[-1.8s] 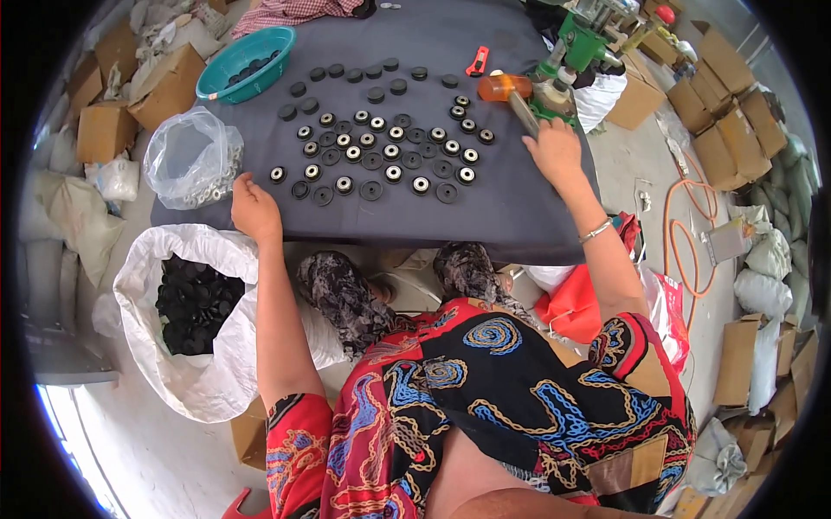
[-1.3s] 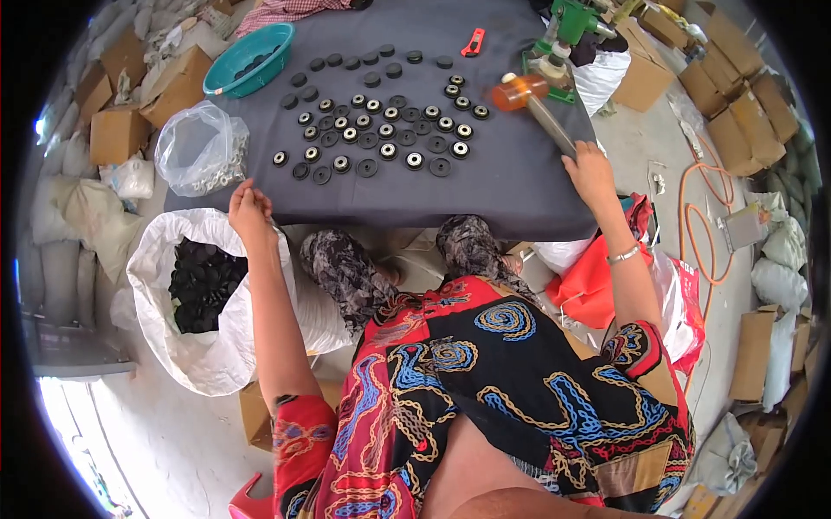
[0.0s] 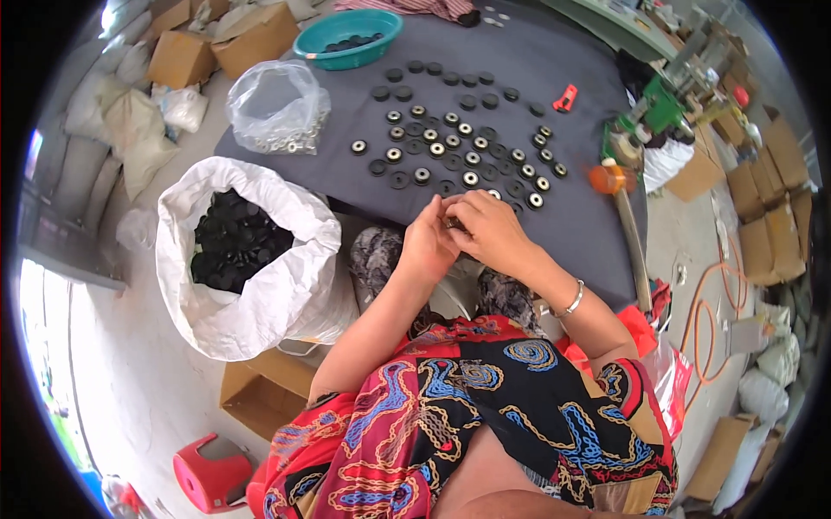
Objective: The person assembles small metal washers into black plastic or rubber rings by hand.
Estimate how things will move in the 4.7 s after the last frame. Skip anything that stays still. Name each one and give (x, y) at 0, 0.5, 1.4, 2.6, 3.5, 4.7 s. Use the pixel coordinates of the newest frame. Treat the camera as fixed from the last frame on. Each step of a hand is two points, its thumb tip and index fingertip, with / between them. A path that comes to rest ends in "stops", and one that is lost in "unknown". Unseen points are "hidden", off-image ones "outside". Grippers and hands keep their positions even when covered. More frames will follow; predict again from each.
left hand: (434, 196)/(460, 195) (379, 193)/(388, 184) (260, 99)/(267, 91) (315, 155)/(316, 142) (317, 158)/(319, 148) (320, 156)/(322, 147)
right hand: (454, 230)/(452, 215) (436, 216)/(437, 196) (575, 232)/(577, 224) (497, 135)/(482, 128) (513, 134)/(510, 123) (550, 134)/(545, 121)

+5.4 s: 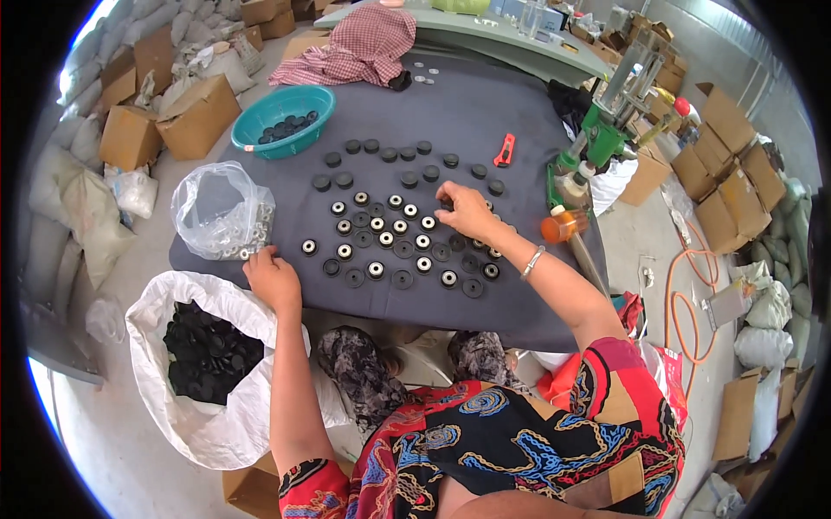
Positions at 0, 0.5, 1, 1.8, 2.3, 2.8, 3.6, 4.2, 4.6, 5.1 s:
black plastic cap: (447, 202) (475, 175) (488, 198) (474, 190) stops
black plastic cap: (457, 241) (457, 241) (457, 241) (457, 241) (455, 235) (453, 220) (450, 201) (459, 211) (458, 198) (456, 199)
left hand: (271, 259)/(272, 249) (270, 256)/(272, 246) (270, 258)/(271, 247) (270, 258)/(271, 248) (287, 258)/(284, 247) (284, 248)/(283, 242) (268, 258)/(266, 249) stops
right hand: (436, 212)/(439, 198) (475, 189)/(473, 172) (488, 207)/(484, 193) (468, 230)/(461, 217) (462, 242)/(452, 222) (463, 226)/(451, 212) (456, 211)/(445, 190) (464, 217)/(456, 204) (460, 206)/(456, 193) (446, 253)/(442, 235)

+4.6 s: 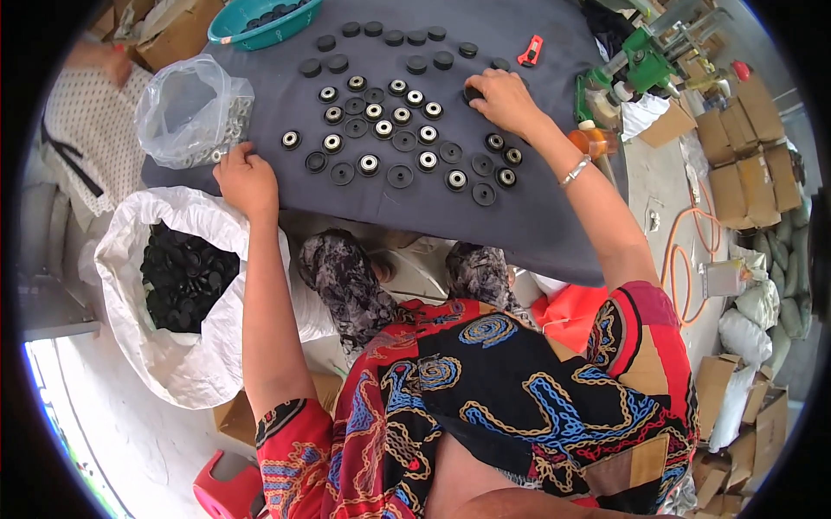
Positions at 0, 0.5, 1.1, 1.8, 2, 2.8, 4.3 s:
black plastic cap: (449, 152) (450, 145) (477, 114) (497, 140) (493, 136) (492, 127) hidden
right hand: (473, 104)/(469, 89) (453, 155)/(450, 134) (467, 123)/(471, 107) (505, 149)/(494, 129) (496, 148)/(488, 128) (492, 134)/(490, 116) (467, 163)/(459, 145)

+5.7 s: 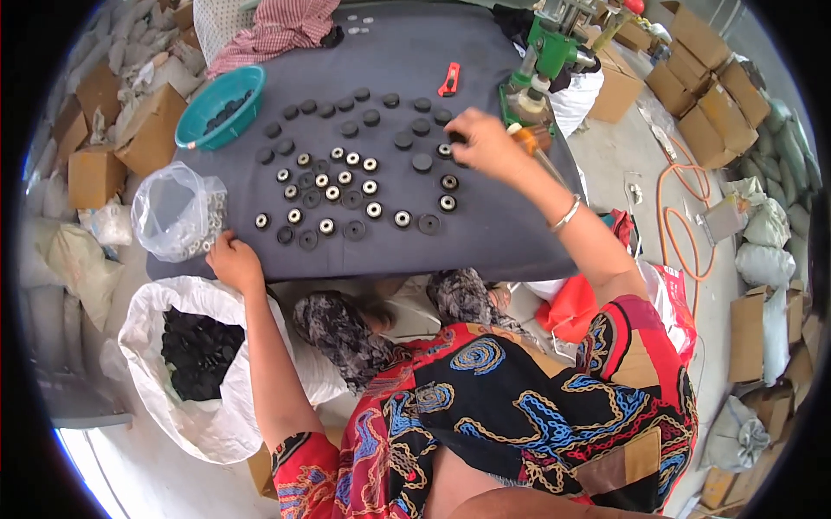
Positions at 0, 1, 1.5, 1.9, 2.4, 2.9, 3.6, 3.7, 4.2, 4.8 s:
black plastic cap: (457, 138) (445, 152) (442, 143) stops
black ring with metal washer: (403, 218) (403, 218) (403, 218) (402, 221) (408, 205) (454, 158) (420, 188) (415, 192) (411, 195) (407, 198)
right hand: (454, 149)/(447, 135) (451, 153)/(440, 144) (445, 152)/(437, 140) (407, 233)/(406, 215) (409, 210)/(403, 196) (454, 174)/(448, 157) (435, 184)/(433, 178) (418, 192)/(419, 187) (415, 217)/(414, 203) (431, 241)/(427, 232)

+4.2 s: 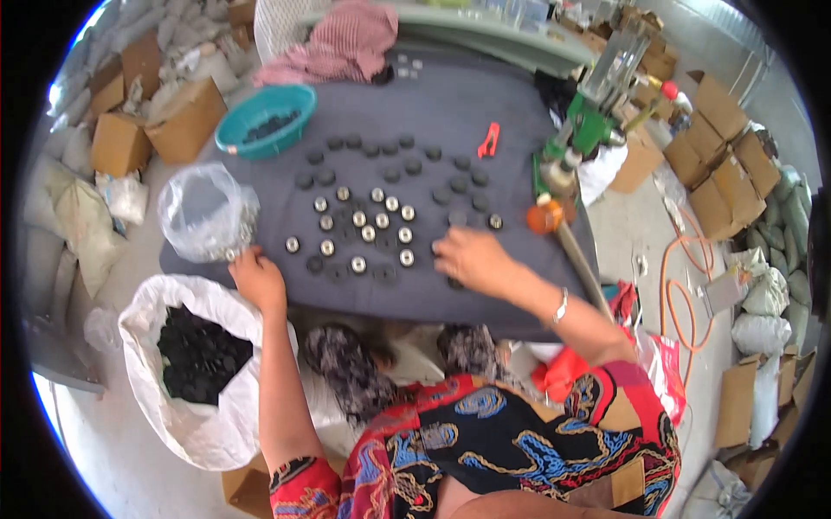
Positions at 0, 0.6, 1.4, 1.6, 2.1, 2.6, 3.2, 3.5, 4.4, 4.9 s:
black plastic cap: (454, 280) (450, 265) (444, 245) (442, 241) stops
black plastic cap: (384, 274) (384, 274) (384, 274) (384, 274) (384, 274) (384, 274) hidden hidden hidden (482, 240)
right hand: (442, 266)/(443, 254) (454, 292)/(451, 283) (445, 254)/(438, 235) (442, 249)/(437, 233) (445, 252)/(440, 233) (415, 257)/(413, 242) (392, 292)/(395, 285) (397, 294)/(396, 287) (432, 292)/(430, 279) (483, 247)/(479, 230)

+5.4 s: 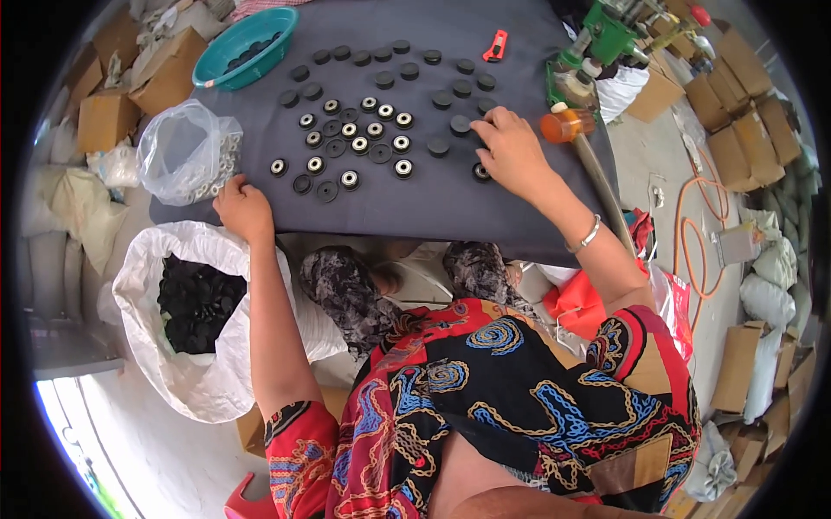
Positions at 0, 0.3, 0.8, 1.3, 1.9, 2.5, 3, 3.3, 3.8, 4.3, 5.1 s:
black plastic cap: (380, 153) (380, 153) hidden hidden hidden (514, 126) (508, 123) stops
black plastic cap: (326, 192) (326, 192) (326, 192) (326, 192) (326, 192) (326, 192) (326, 192) (326, 192) (326, 192) (352, 195) (397, 202)
right hand: (481, 147)/(476, 129) (391, 159)/(391, 150) (381, 157)/(379, 153) (385, 185)/(373, 174) (447, 214)/(446, 196) (513, 133)/(510, 116) (507, 131)/(504, 115) (507, 132)/(503, 115) (509, 120)/(504, 107) (334, 202)/(332, 191) (401, 210)/(393, 194)

